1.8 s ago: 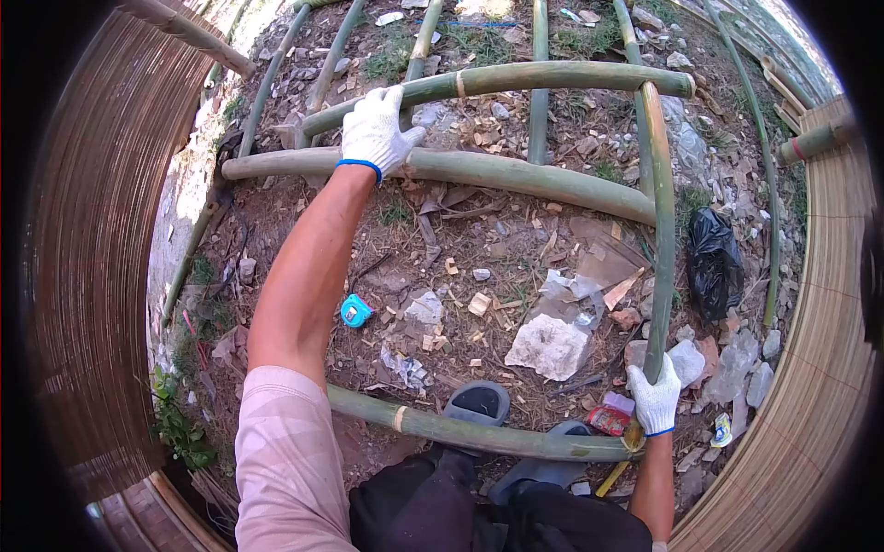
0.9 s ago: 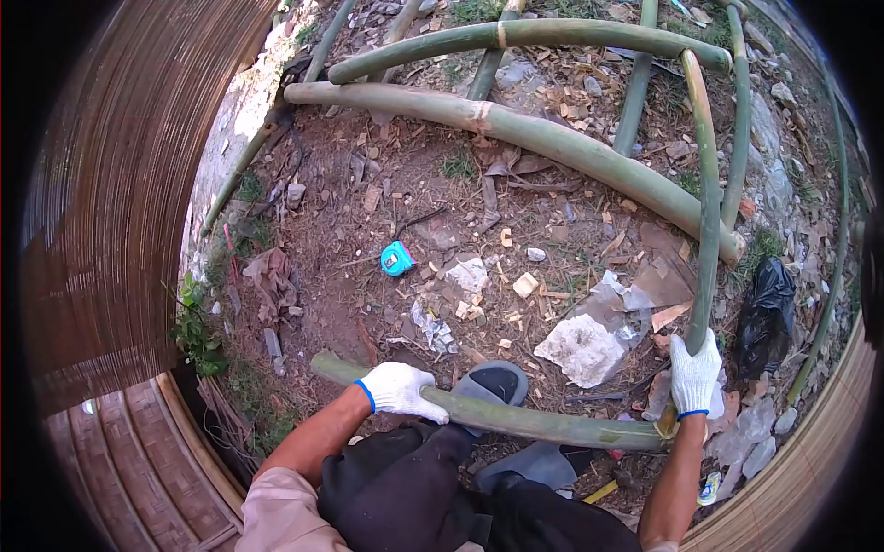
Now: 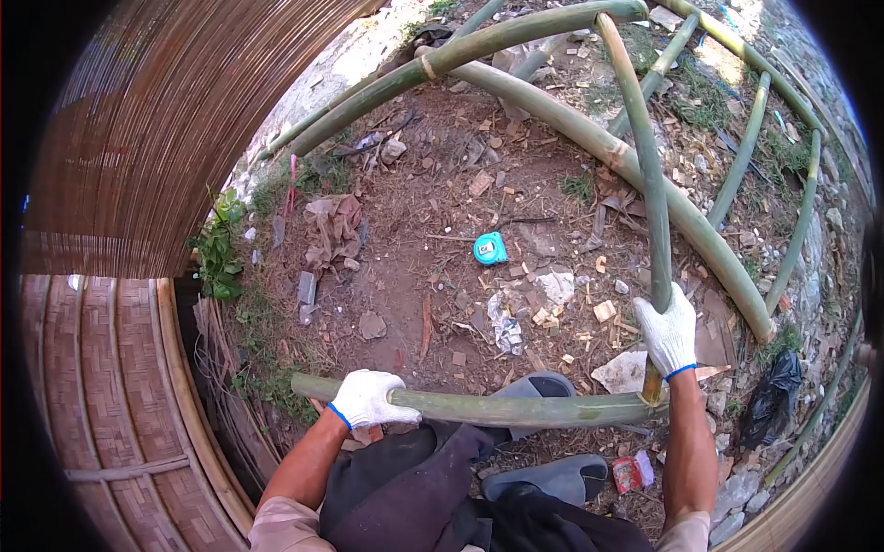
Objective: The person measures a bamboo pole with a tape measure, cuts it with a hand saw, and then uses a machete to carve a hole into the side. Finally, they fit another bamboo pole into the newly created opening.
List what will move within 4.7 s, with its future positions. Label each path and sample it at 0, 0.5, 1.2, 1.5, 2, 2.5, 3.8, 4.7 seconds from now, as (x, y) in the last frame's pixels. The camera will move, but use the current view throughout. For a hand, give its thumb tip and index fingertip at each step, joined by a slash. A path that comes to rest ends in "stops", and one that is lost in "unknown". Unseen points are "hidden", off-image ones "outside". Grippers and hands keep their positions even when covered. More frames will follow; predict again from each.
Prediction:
bamboo frame of two poles joined by one crossbar: (653, 193) (433, 159) (451, 163) (459, 157) (463, 154) (480, 159) (465, 144) (452, 155)
left hand: (413, 422)/(398, 396) (378, 420)/(366, 405) (431, 415)/(413, 400) (452, 410)/(434, 394) (401, 364)/(389, 353) (401, 432)/(388, 406) (322, 356)/(304, 354) (342, 331)/(309, 339)
right hand: (639, 301)/(652, 292) (438, 213)/(456, 208) (543, 204)/(571, 182) (534, 251)/(570, 234) (499, 283)/(535, 277) (496, 268)/(522, 268) (505, 279)/(545, 264) (281, 286)/(287, 277)

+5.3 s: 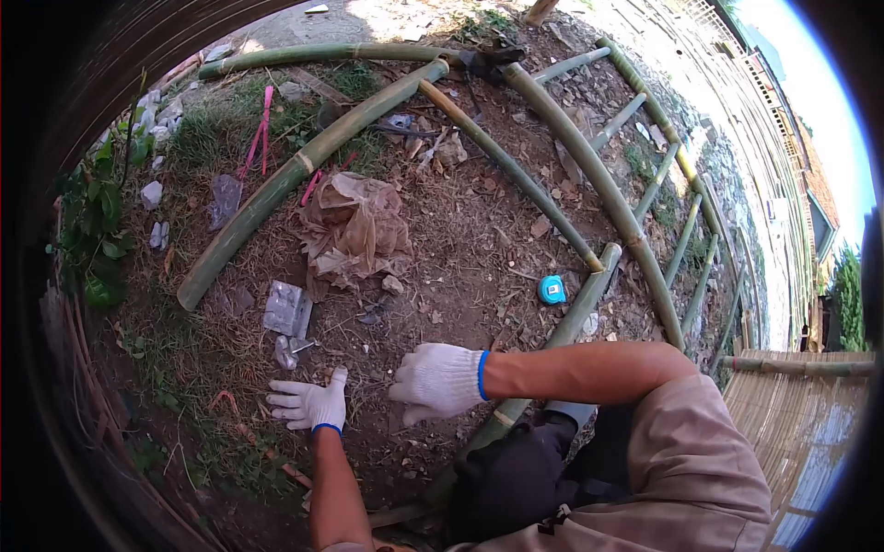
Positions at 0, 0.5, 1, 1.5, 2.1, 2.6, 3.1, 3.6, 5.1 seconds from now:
left hand: (341, 374)/(268, 384) (342, 363)/(296, 377) (538, 384)/(526, 361) (539, 379)/(524, 358) (526, 402)/(506, 385) (525, 404)/(499, 381) (570, 352)/(550, 324) (688, 297)/(691, 276) (675, 325)/(667, 312)
right hand: (411, 422)/(414, 394) (652, 331)/(653, 320) (638, 359)/(639, 350) (645, 353)/(646, 342) (628, 355)/(628, 342) (633, 356)/(632, 343) (650, 369)/(646, 359) (634, 405)/(637, 394) (608, 530)/(597, 536)

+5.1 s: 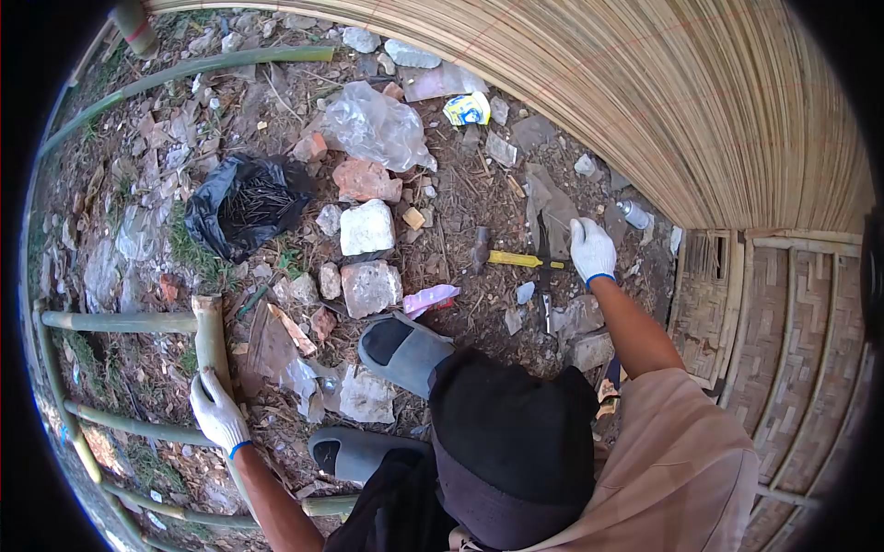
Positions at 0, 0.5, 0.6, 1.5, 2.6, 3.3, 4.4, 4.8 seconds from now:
left hand: (204, 370)/(198, 374) (205, 375)/(202, 377) (205, 380)/(201, 378) (335, 499)/(324, 513) (467, 445)/(482, 481) (250, 459)/(212, 459) (230, 383)/(205, 393) (229, 383)/(204, 393)
right hand: (574, 219)/(579, 221) (562, 260)/(570, 259) (538, 238)/(544, 231) (226, 345)/(192, 337) (191, 329)/(186, 310) (247, 376)/(208, 348) (289, 243)/(291, 213) (305, 222)/(311, 191)

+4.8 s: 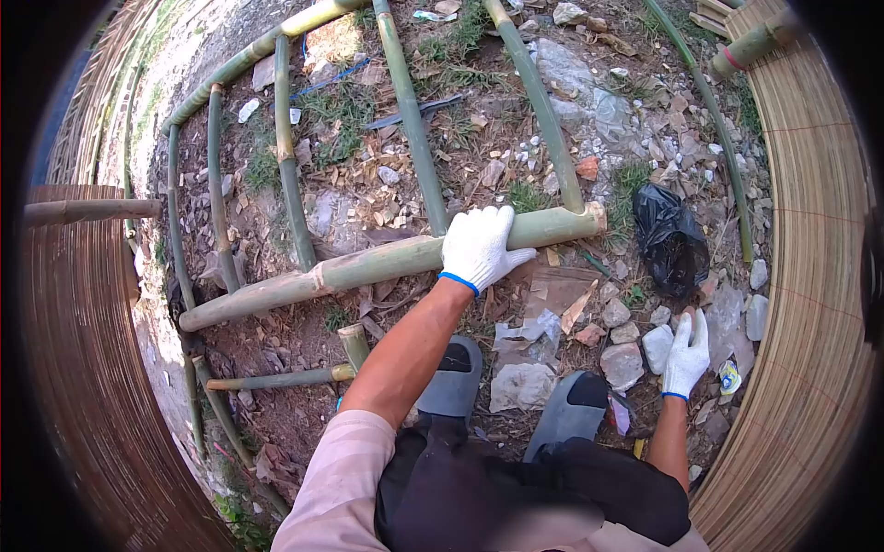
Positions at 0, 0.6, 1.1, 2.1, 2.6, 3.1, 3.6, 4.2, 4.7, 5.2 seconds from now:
turquoise tape measure: (348, 411) (348, 411) (348, 411) (348, 411) (348, 411) (348, 411) (348, 411) (348, 411) (347, 415) (379, 437)
hammer with yellow handle: (638, 448) (638, 448) (638, 448) (634, 457) (619, 459) (619, 459) hidden hidden hidden hidden
left hand: (530, 253)/(507, 220) (531, 254)/(510, 213) (528, 250)/(512, 210) (499, 237)/(487, 198) (496, 233)/(483, 194) (359, 331)/(346, 313) outside (359, 481)/(347, 480) (359, 422)/(337, 405) (373, 443)/(381, 421)
right hand: (685, 316)/(696, 309) (703, 358)/(711, 358) (687, 432)/(685, 437) (626, 482)/(636, 483) (600, 503)/(595, 514) (702, 379)/(703, 378) (567, 243)/(571, 221) (504, 284)/(506, 256) (380, 425)/(367, 404) (387, 456)/(362, 425)

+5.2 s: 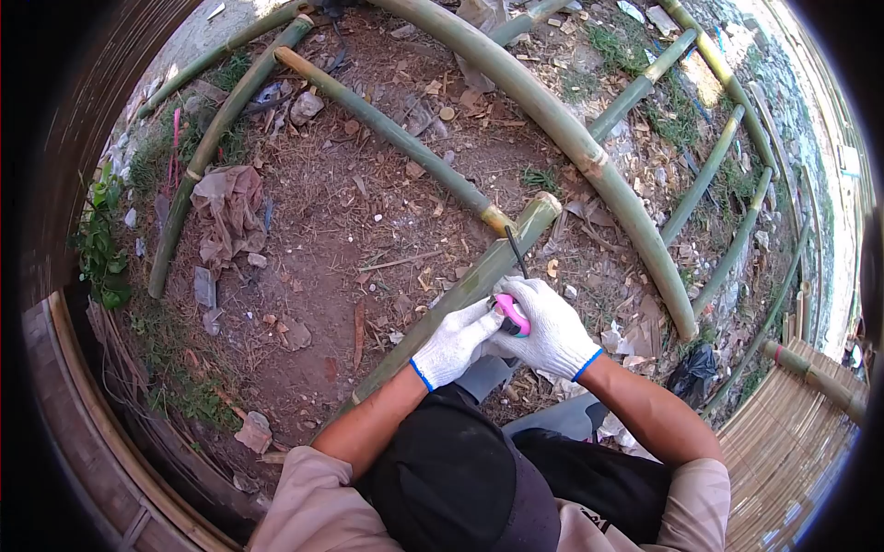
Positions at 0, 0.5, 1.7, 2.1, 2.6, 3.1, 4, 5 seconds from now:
turquoise tape measure: (510, 315) (537, 324) (552, 336) (637, 340) (673, 349) (687, 339) (685, 289) (670, 276)
left hand: (496, 314)/(513, 301) (303, 450)/(298, 447) (278, 421)/(267, 421) (500, 335)/(506, 287) (673, 376)/(679, 338) (688, 357)/(683, 341) (693, 301)/(680, 282) (680, 283)/(670, 266)
right hand: (494, 339)/(504, 287) (529, 338)/(531, 304) (543, 359)/(558, 333) (644, 333)/(631, 319) (684, 364)/(673, 345) (693, 348)/(684, 346) (696, 338)/(687, 340) (696, 335)/(688, 337)

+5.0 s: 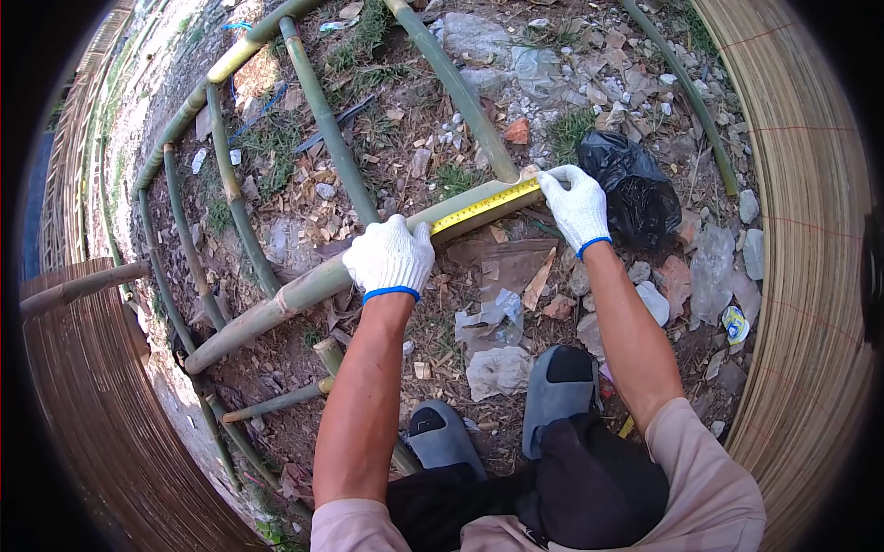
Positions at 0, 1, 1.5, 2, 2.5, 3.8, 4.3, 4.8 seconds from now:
turquoise tape measure: (409, 240) (409, 239) (410, 239) (410, 240) (408, 232) (379, 211) stops
left hand: (421, 227)/(395, 239) (419, 226)/(396, 238) (421, 228)/(396, 237) (422, 224)/(398, 236) (420, 223)/(406, 231) (407, 200)/(377, 206) (404, 200)/(376, 203) (399, 194)/(372, 202)
right hand: (541, 176)/(547, 181) (485, 237)/(488, 207) (483, 242)/(486, 212) (507, 321)/(513, 287) (548, 409)/(569, 383) (608, 479)/(612, 477) (585, 467)/(593, 468) (611, 479)/(610, 481)

